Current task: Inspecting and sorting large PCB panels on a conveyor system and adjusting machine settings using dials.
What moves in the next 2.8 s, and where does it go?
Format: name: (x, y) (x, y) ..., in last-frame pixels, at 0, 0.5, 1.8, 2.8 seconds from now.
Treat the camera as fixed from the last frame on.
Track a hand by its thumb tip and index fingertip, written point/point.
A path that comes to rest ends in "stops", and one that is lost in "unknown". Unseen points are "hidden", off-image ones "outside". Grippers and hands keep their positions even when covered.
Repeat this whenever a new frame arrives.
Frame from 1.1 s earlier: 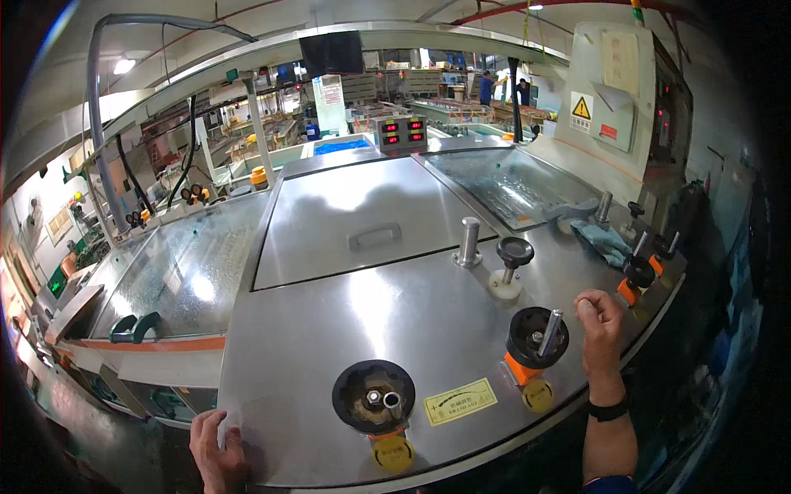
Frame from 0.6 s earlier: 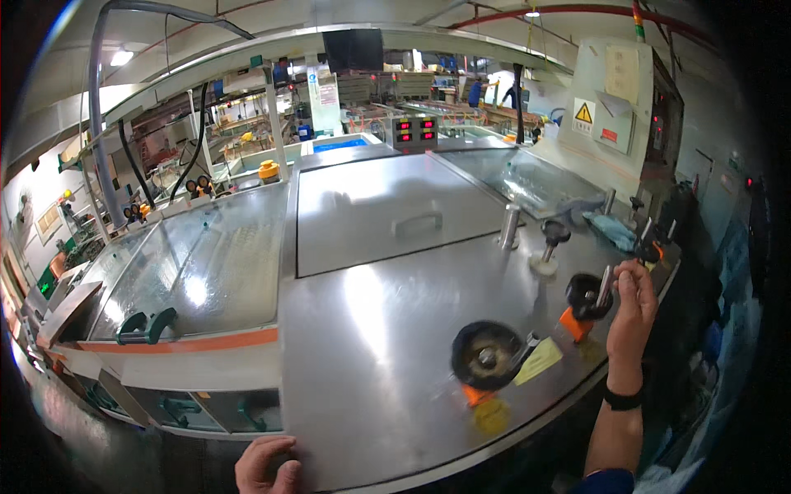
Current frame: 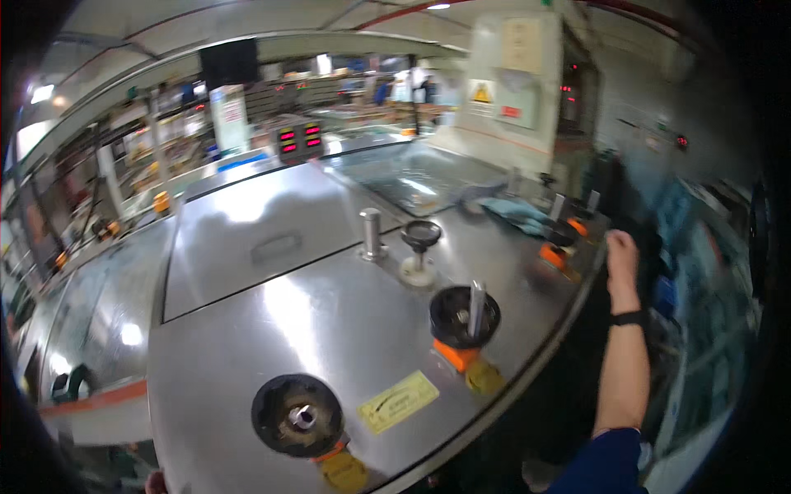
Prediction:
left hand: outside/(165, 481) outside outside outside
right hand: (605, 234)/(606, 231) (585, 210)/(586, 205) (580, 216)/(576, 206) (583, 196)/(591, 198)

